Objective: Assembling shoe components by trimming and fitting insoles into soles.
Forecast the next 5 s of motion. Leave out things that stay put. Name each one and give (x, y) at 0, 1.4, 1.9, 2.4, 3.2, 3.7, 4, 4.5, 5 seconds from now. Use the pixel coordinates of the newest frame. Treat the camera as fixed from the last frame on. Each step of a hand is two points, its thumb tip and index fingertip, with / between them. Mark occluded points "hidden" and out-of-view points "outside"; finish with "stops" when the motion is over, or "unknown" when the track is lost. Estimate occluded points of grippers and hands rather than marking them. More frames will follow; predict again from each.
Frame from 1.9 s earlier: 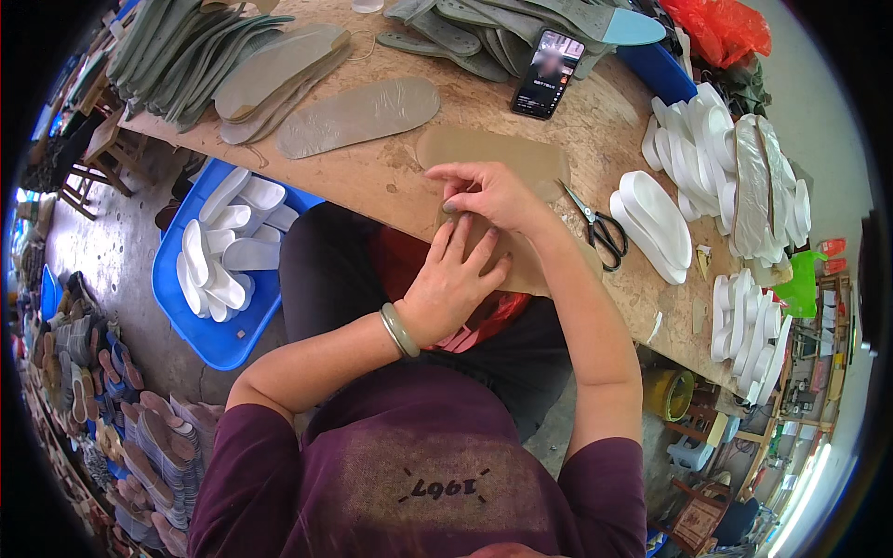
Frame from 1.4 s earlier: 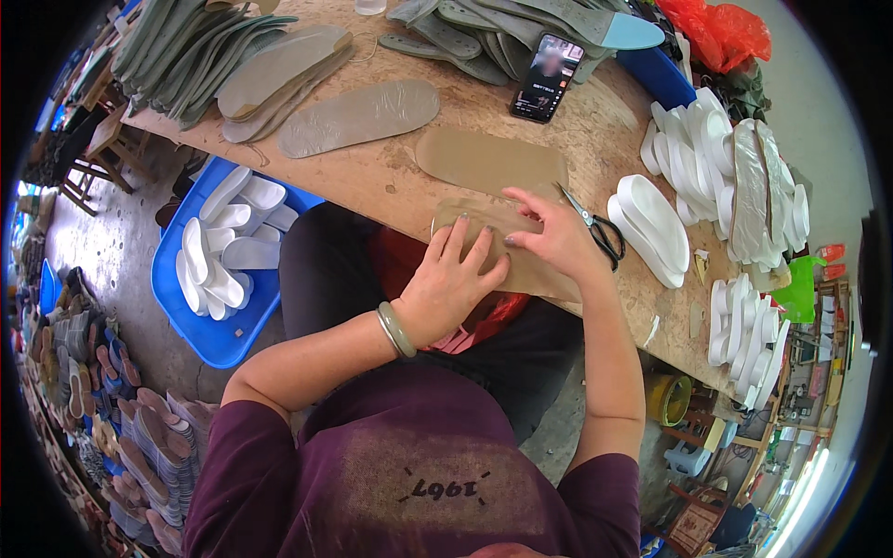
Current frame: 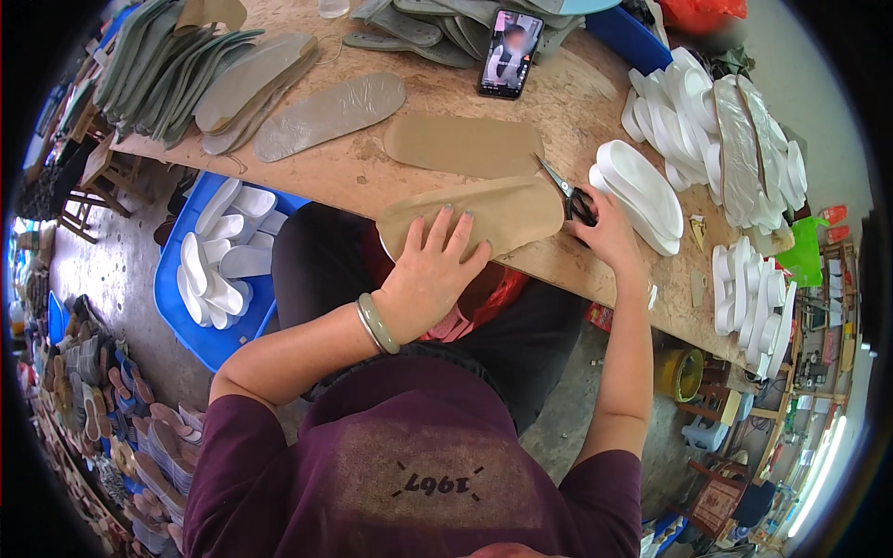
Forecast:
black scissors: (569, 194) (537, 180) (563, 180) (619, 181) (594, 195) (574, 193) (529, 227) (631, 197) (618, 231)
left hand: (456, 274)/(482, 241) (490, 272)/(506, 235) (488, 271)/(504, 235) (477, 260)/(496, 231) (498, 269)/(523, 241) (500, 269)/(521, 244) (497, 274)/(517, 251) (498, 273)/(521, 247) (512, 222)/(530, 193)
right hand: (567, 228)/(584, 190) (530, 205)/(530, 174) (550, 198)/(552, 174) (597, 187)/(607, 167) (573, 198)/(575, 192) (551, 203)/(556, 190) (536, 218)/(533, 207) (617, 197)/(617, 199) (607, 238)/(617, 219)

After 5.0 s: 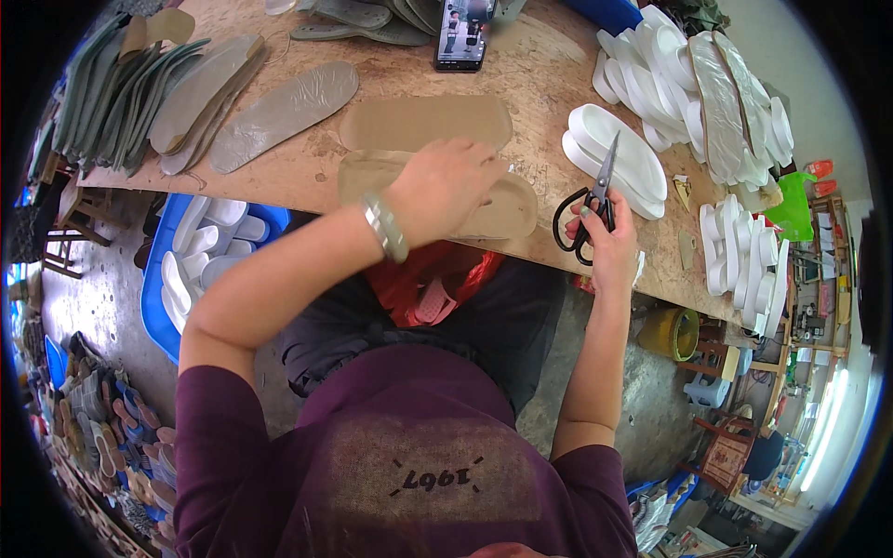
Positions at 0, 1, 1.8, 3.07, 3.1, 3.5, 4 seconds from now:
tan fabric insole: (446, 202) (485, 260) stops
left hand: (483, 201)/(499, 169) (483, 183)/(482, 164) (488, 186)/(482, 161) (485, 190)/(481, 169) stops
right hand: (586, 208)/(596, 187) (506, 173)/(502, 160) (511, 176)/(509, 173) (502, 188)/(506, 157) (502, 187)/(505, 156) (497, 179)/(500, 148) (507, 162)/(499, 139)

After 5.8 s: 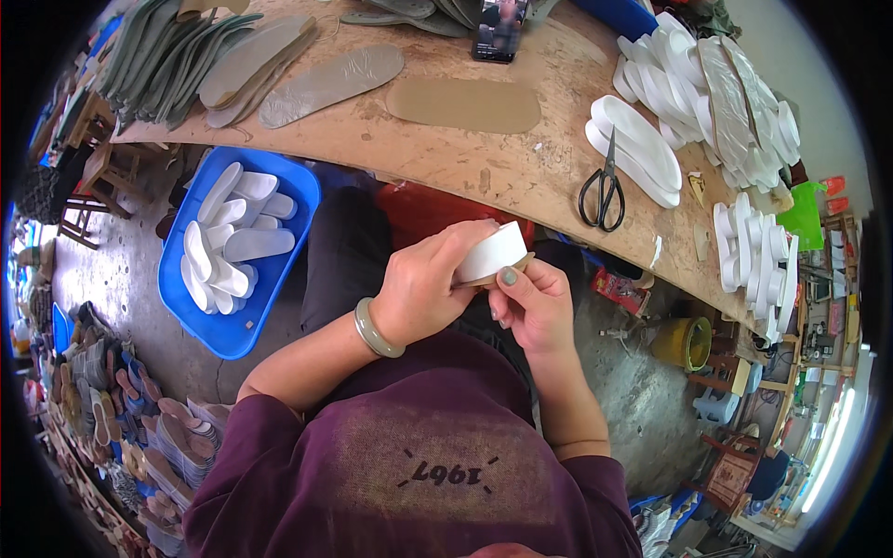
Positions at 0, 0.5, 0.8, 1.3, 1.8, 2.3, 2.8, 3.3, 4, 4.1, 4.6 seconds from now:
tan fabric insole: (491, 280) (465, 285) (468, 288) (442, 278) (417, 276) (422, 272) (412, 282) (406, 275) (427, 269) (428, 270) (419, 277)
white shoe sole: (491, 252) (470, 246) (470, 252) (447, 225) (423, 242) (418, 233) (417, 243) (412, 243) (399, 229) stops
left hand: (480, 272)/(492, 224) (469, 265)/(475, 218) (460, 286)/(490, 239) (455, 232)/(468, 215) (429, 209)/(437, 233) (409, 198)/(436, 227) (416, 210)/(431, 235) (414, 212)/(423, 235) (400, 195)/(416, 211) (404, 198)/(422, 211) (406, 200)/(415, 219)
right hand: (506, 262)/(491, 280) (471, 268)/(464, 278) (476, 266)/(474, 285) (448, 248)/(446, 263) (418, 257)/(419, 263) (436, 234)/(425, 259) (416, 252)/(418, 275) (415, 253)/(407, 273) (417, 225)/(411, 210) (423, 224)/(415, 214) (421, 245)/(426, 241)

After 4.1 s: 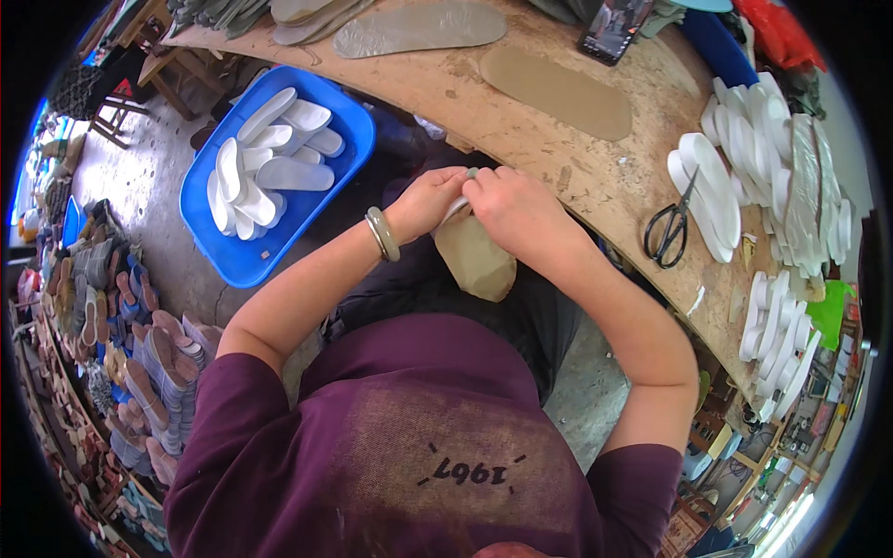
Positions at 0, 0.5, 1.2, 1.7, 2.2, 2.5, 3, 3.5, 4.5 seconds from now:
tan fabric insole: (474, 255) (462, 260) (446, 241) (444, 254) (451, 243) (452, 242) (446, 233) (446, 241) (448, 249)
white shoe sole: (455, 209) (459, 204) (439, 198) (439, 212) (441, 206) (442, 206) (441, 199) (437, 200) (433, 201)
left hand: (469, 173)/(483, 191) (469, 176)/(473, 198) (435, 161)/(451, 190) (448, 173)/(458, 199) (436, 175)/(447, 185) (438, 252)/(439, 198) (428, 242)/(431, 194) (421, 243)/(428, 235) (424, 252)/(434, 238)
right hand: (484, 206)/(479, 194) (473, 228)/(480, 224) (455, 229)/(467, 222) (447, 235)/(443, 230) (459, 240)/(451, 225) (460, 249)/(453, 228) (451, 258)/(447, 244) (455, 249)/(452, 238) (450, 223)/(462, 195)

